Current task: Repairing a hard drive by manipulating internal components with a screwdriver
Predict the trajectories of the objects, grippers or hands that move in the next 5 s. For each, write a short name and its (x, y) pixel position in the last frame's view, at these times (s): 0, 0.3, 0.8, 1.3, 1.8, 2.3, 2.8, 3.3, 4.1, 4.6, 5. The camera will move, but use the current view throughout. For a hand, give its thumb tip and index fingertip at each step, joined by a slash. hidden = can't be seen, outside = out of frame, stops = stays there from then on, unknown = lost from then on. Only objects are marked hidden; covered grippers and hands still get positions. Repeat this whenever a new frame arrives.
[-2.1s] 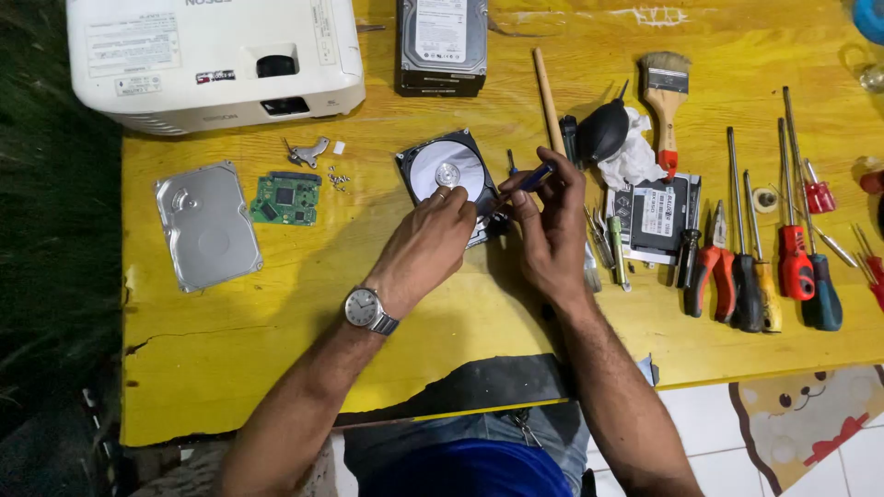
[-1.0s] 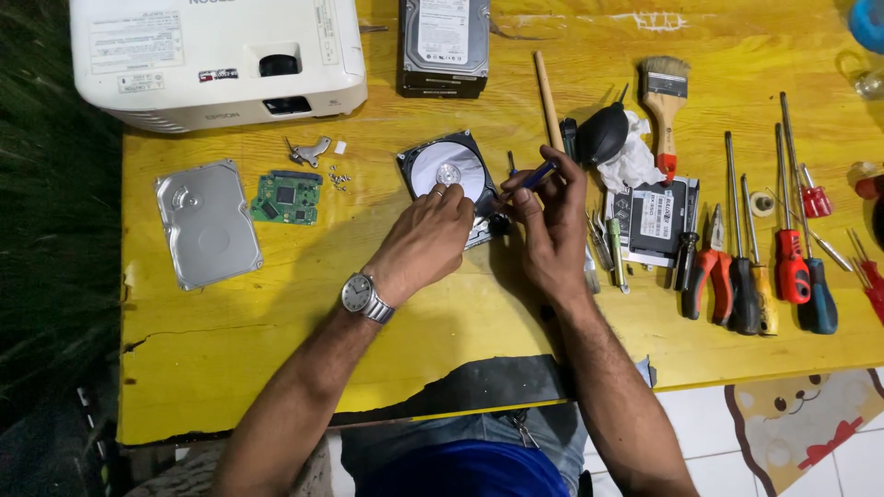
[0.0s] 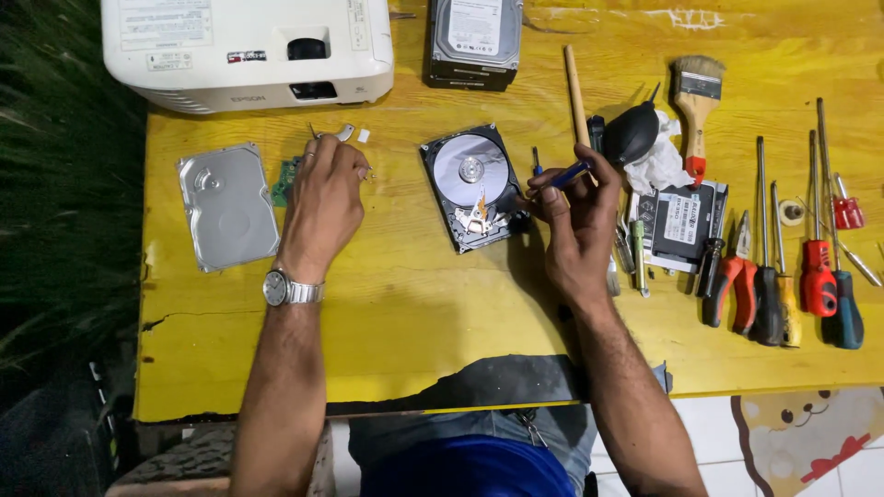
small dark blue precision screwdriver: (555, 181) (541, 191) (501, 194) (500, 192) (492, 190) (470, 202) (457, 186) (474, 187) (474, 192) (467, 199) (464, 186)
left hand: (352, 172)/(359, 175) (420, 196)/(427, 195) (444, 221)/(453, 209) (445, 224)/(446, 217) (443, 223)/(450, 215) (449, 231)/(448, 215) (457, 230)/(443, 220) (442, 214)/(444, 213) (440, 213)/(443, 222) (458, 214)/(455, 218) (447, 208)/(453, 209)
right hand: (553, 188)/(583, 147) (537, 199)/(567, 160) (494, 205)/(522, 174) (498, 199)/(528, 172) (484, 200)/(514, 169) (453, 211)/(468, 178) (457, 198)/(450, 155) (468, 189)/(472, 168) (468, 199)/(466, 179) (457, 216)/(461, 175) (471, 194)/(464, 166)

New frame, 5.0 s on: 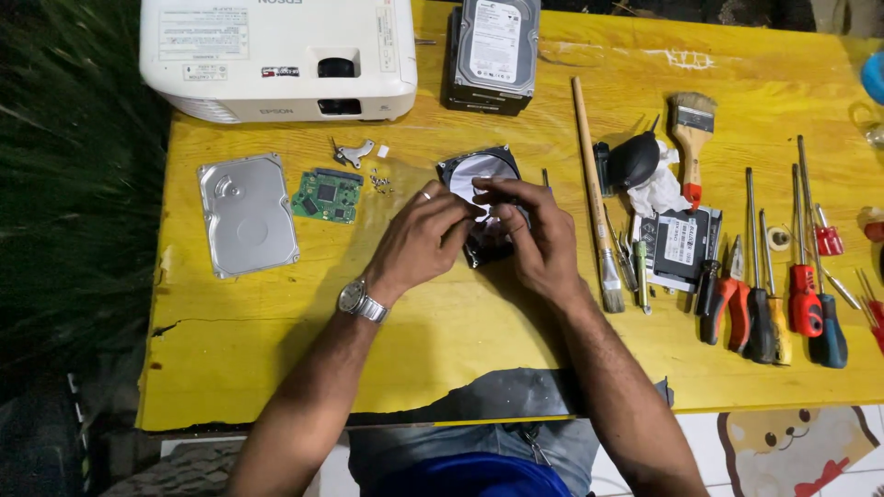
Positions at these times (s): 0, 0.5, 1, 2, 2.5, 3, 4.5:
small dark blue precision screwdriver: (490, 200) (493, 210) (484, 205) (525, 200) (548, 198) (614, 166) (578, 182)
left hand: (467, 222)/(472, 223) (464, 245)/(465, 225) (470, 247)/(467, 225) (390, 191)/(383, 185) (377, 178)/(380, 177) (409, 181)/(417, 182) (466, 226)/(460, 163)
right hand: (497, 208)/(492, 182) (498, 213)/(482, 193) (500, 221)/(483, 209) (559, 194)/(558, 184) (579, 187)/(585, 170) (601, 170)/(604, 152) (568, 193)/(584, 172)

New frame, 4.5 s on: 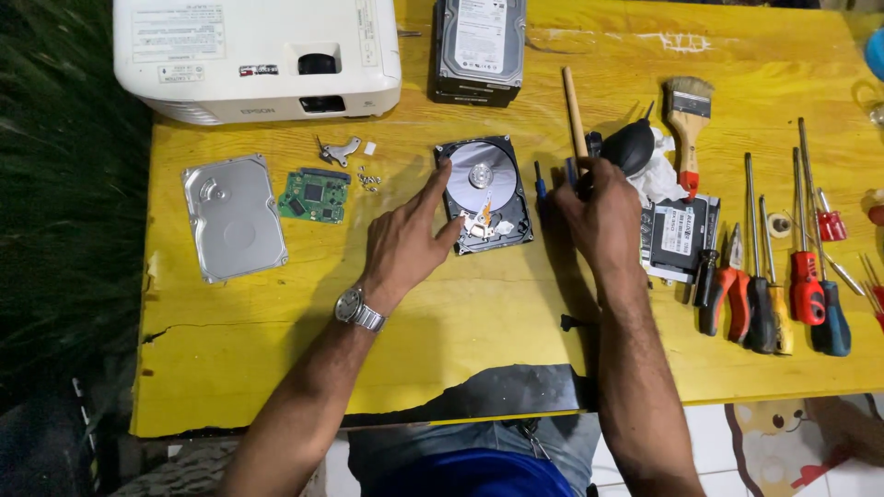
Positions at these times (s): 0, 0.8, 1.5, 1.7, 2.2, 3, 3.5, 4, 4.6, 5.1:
small dark blue precision screwdriver: (572, 174) (548, 181) (539, 191) (538, 194) (539, 218) (528, 212) (521, 199) (516, 215) (522, 210) (523, 202)
left hand: (456, 223)/(448, 159) (434, 208)/(461, 191) (430, 207)/(460, 193) (431, 207)/(460, 195) (446, 212)/(469, 205) (489, 230)/(501, 225) (497, 226)/(501, 230) (501, 226)/(503, 219) (491, 234)/(497, 226) (492, 236)/(495, 236)
right hand: (561, 186)/(578, 163) (550, 186)/(566, 159) (545, 189)/(558, 163) (539, 194)/(551, 169) (511, 213)/(524, 187) (529, 209)/(524, 196) (533, 207)/(517, 178) (519, 213)/(518, 197) (517, 212)/(525, 190) (541, 203)/(527, 184)

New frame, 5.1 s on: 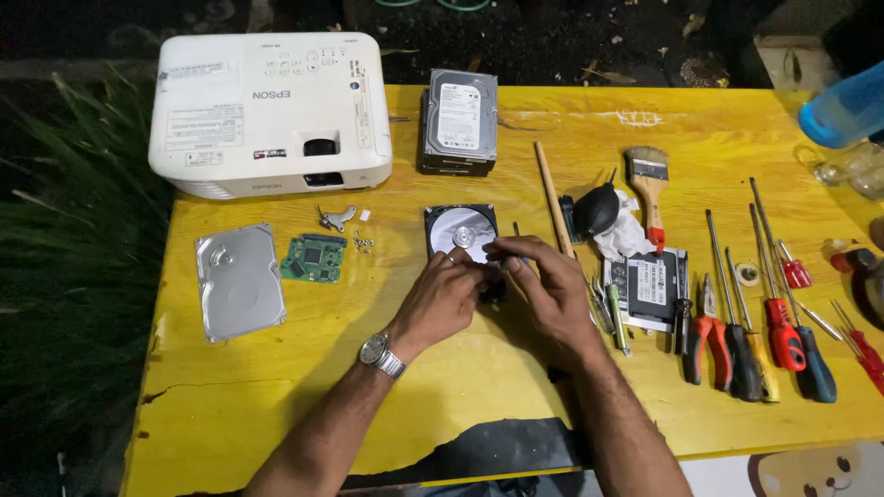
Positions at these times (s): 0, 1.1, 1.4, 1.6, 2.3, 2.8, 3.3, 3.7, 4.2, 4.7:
left hand: (475, 292)/(478, 292) (474, 294)/(477, 293) (473, 290)/(481, 288) (477, 287)/(488, 283) (357, 234)/(363, 214) (366, 236)/(375, 221) (362, 219)/(375, 206) (358, 222)/(376, 211) (370, 239)/(395, 223) (366, 238)/(390, 221)
right hand: (510, 260)/(497, 244) (498, 263)/(487, 248) (508, 257)/(494, 241) (515, 258)/(501, 239) (528, 250)/(523, 236) (519, 251)/(512, 238) (520, 252)/(516, 240) (515, 256)/(515, 245) stops

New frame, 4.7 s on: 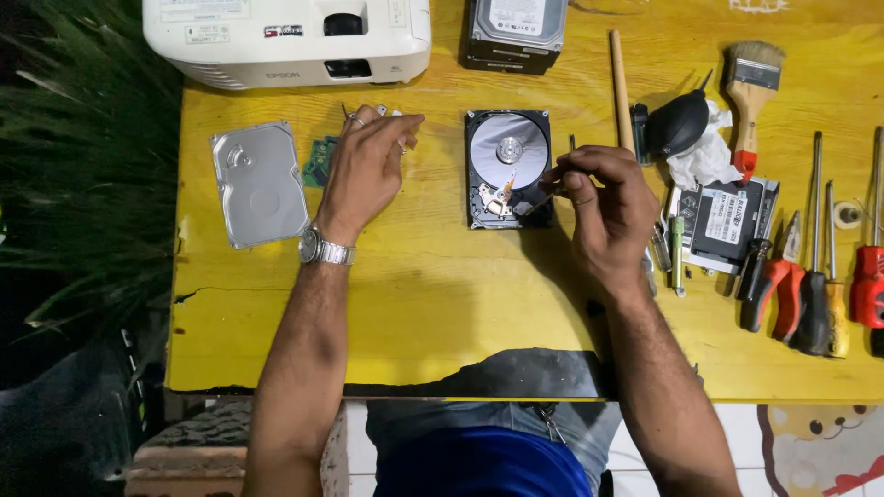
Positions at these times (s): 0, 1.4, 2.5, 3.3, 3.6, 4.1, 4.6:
small dark blue precision screwdriver: (551, 185) (544, 192) (540, 186) (528, 181) (537, 188) stops
left hand: (395, 142)/(424, 122) (503, 204)/(512, 212) (501, 207)/(516, 209) (513, 203)/(516, 203) (506, 203)/(513, 204) (516, 205)/(520, 202) (507, 206)/(510, 211)
right hand: (572, 173)/(572, 161) (533, 184)/(546, 172) (522, 193)/(536, 164) (542, 189)/(530, 164) (524, 203)/(535, 169) (529, 205)/(534, 170) (535, 193)/(537, 176)

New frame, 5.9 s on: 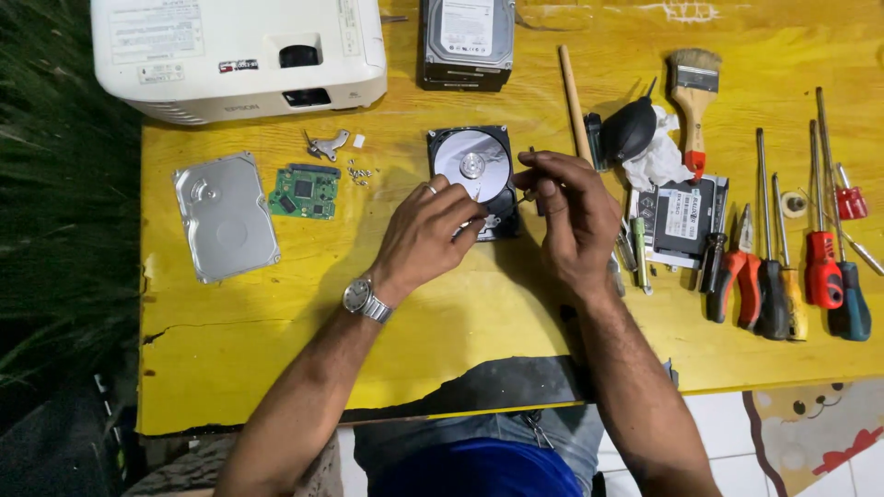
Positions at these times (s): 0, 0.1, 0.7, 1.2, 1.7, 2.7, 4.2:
right hand: (549, 180)/(538, 162) (554, 179)/(543, 160) (555, 178)/(545, 159) (560, 177)/(549, 155) (554, 175)/(543, 160) (562, 159)/(555, 149) (556, 159)/(550, 149)

